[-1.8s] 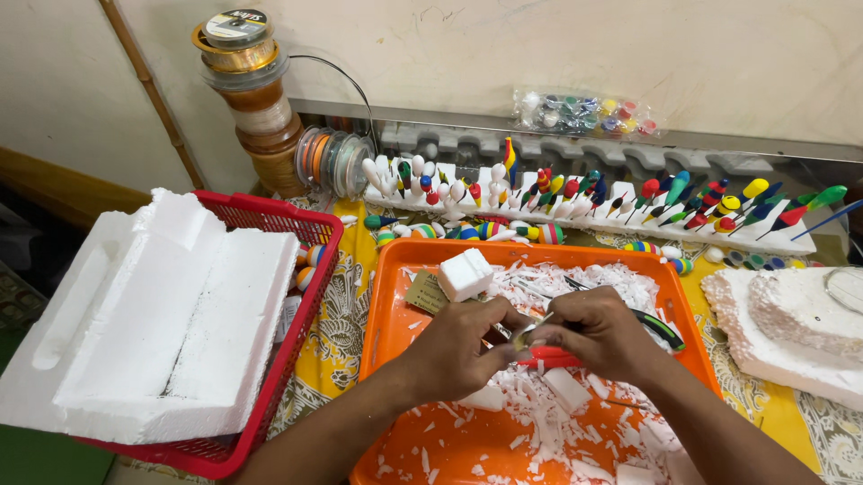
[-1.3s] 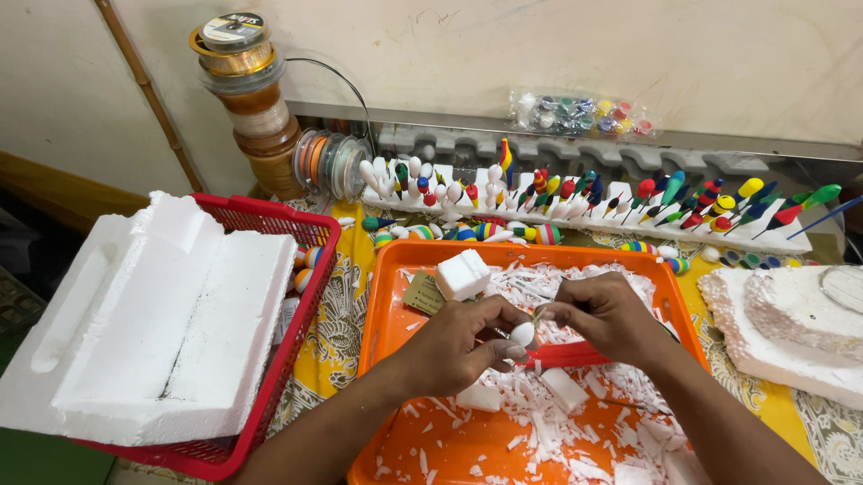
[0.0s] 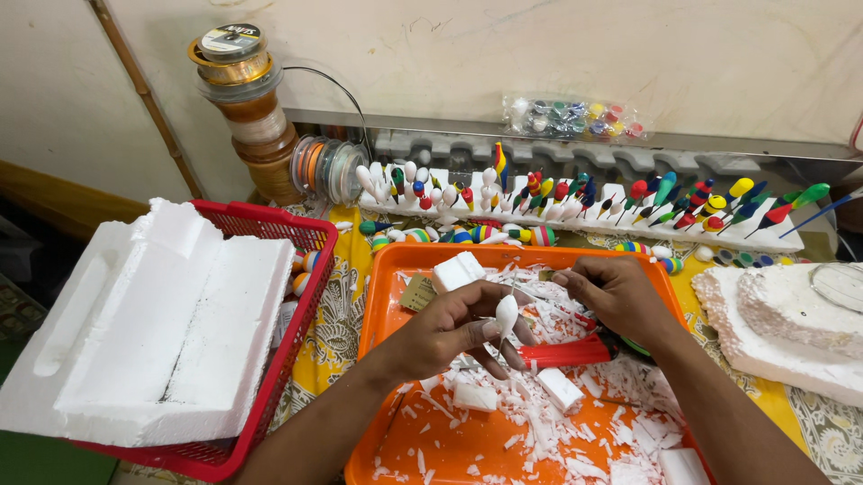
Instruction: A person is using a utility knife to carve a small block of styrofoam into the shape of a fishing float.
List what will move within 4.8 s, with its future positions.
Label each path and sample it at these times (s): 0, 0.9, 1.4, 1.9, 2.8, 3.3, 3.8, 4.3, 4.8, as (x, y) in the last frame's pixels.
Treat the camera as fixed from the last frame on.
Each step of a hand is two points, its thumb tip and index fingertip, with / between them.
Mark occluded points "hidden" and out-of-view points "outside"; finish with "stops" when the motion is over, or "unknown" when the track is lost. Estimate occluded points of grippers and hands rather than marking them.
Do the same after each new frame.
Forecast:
small folded piece of sandpaper: (547, 275) (539, 275) (512, 320) (516, 325) (525, 312) (521, 328) (514, 329) (513, 336) (531, 307)
left hand: (500, 326)/(526, 305) (503, 328)/(508, 298) (506, 336)/(507, 304) (509, 345)/(505, 313) (516, 346)/(503, 324) (505, 340)/(511, 318) (515, 348)/(512, 327) (511, 347)/(515, 328) (508, 341)/(515, 317)
right hand: (560, 275)/(571, 299) (552, 278)/(543, 282) (523, 315)/(526, 331) (519, 320)/(533, 336) (528, 311)/(540, 334) (520, 326)/(545, 343) (515, 334)/(540, 347) (517, 335)/(541, 350) (535, 312)/(562, 331)

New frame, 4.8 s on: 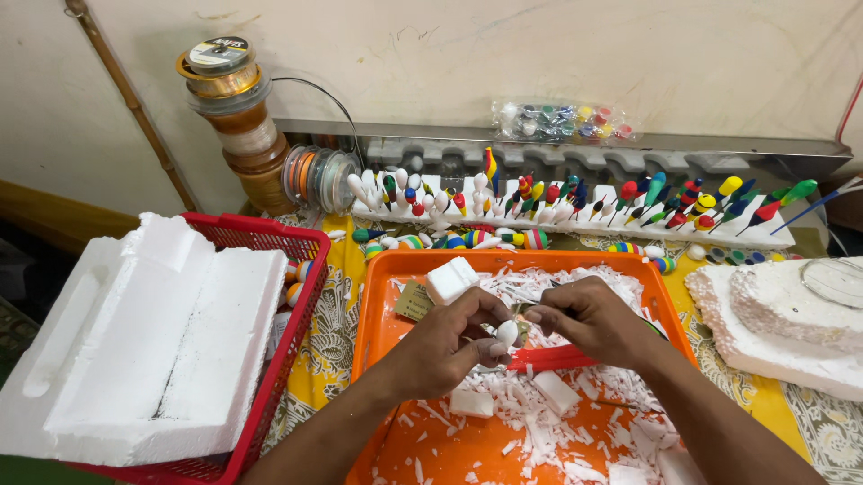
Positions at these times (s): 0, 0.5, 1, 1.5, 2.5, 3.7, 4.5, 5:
small folded piece of sandpaper: (523, 311) (522, 317) (525, 321) (529, 312) (527, 318) (507, 336) (503, 345) (508, 338)
left hand: (501, 346)/(507, 322) (508, 357)/(506, 331) (500, 345)/(505, 325) (504, 351)/(507, 320) (510, 358)/(500, 327) (515, 360)/(503, 336) (516, 359)/(498, 335) (515, 365)/(491, 338)
right hand: (527, 316)/(554, 334) (525, 317)/(559, 334) (529, 321)/(563, 337) (535, 312)/(558, 334) (532, 318)/(556, 338) (508, 337)/(536, 349) (506, 344)/(524, 357) (507, 338)/(538, 351)

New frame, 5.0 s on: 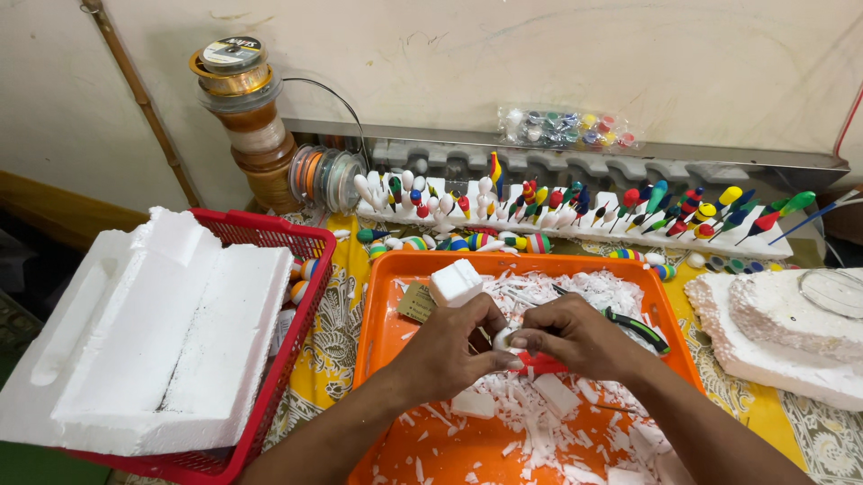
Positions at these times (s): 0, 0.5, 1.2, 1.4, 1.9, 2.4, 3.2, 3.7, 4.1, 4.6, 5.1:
small folded piece of sandpaper: (511, 339) (519, 327) (529, 316) (502, 343) (502, 341) (518, 329) (527, 312) (524, 325) (506, 343) (504, 342) (497, 342)
left hand: (517, 366)/(494, 339) (523, 366)/(494, 338) (515, 354)/(508, 323) (514, 353)/(506, 324) (519, 356)/(503, 335) (513, 353)/(508, 324) (513, 353)/(502, 310) (511, 353)/(514, 325) stops
right hand: (510, 339)/(540, 353) (522, 329)/(553, 346) (532, 318)/(561, 340) (506, 340)/(525, 360) (508, 342)/(533, 357) (517, 329)/(529, 349) (529, 313)/(551, 334) (528, 327)/(556, 345) (513, 345)/(531, 358) stops

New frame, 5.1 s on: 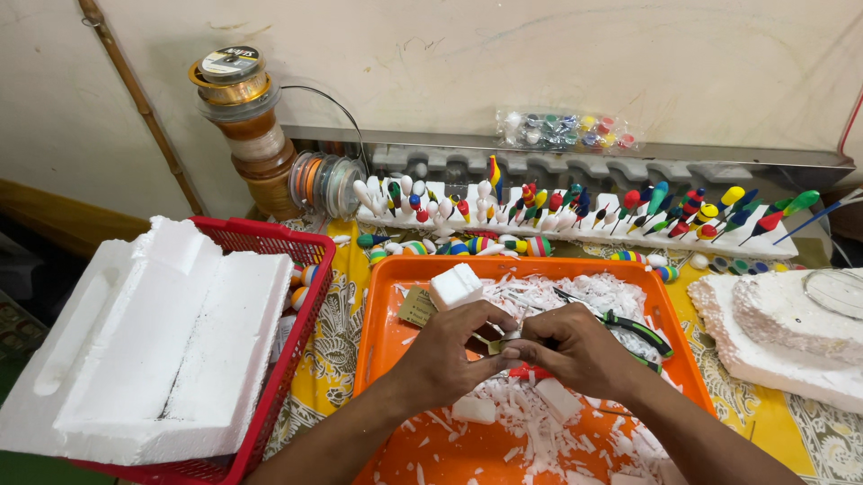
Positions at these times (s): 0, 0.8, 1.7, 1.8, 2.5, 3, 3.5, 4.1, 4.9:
small folded piece of sandpaper: (498, 346) (523, 338) (524, 334) (513, 343) (528, 320) (514, 332) (515, 337) (521, 326) (520, 330)
left hand: (520, 358)/(512, 332) (506, 354)/(511, 313) (507, 353)/(509, 307) (510, 358)/(513, 315) (511, 351)/(504, 302) (513, 355)/(505, 306) (517, 356)/(508, 325) (517, 361)/(508, 329) (517, 363)/(507, 333)
right hand: (507, 346)/(539, 363) (529, 341)/(563, 356) (526, 336)/(556, 352) (517, 345)/(544, 358) (534, 323)/(561, 343) (518, 336)/(546, 358) (514, 337)/(537, 361) (523, 326)/(539, 343) (523, 328)/(547, 346)

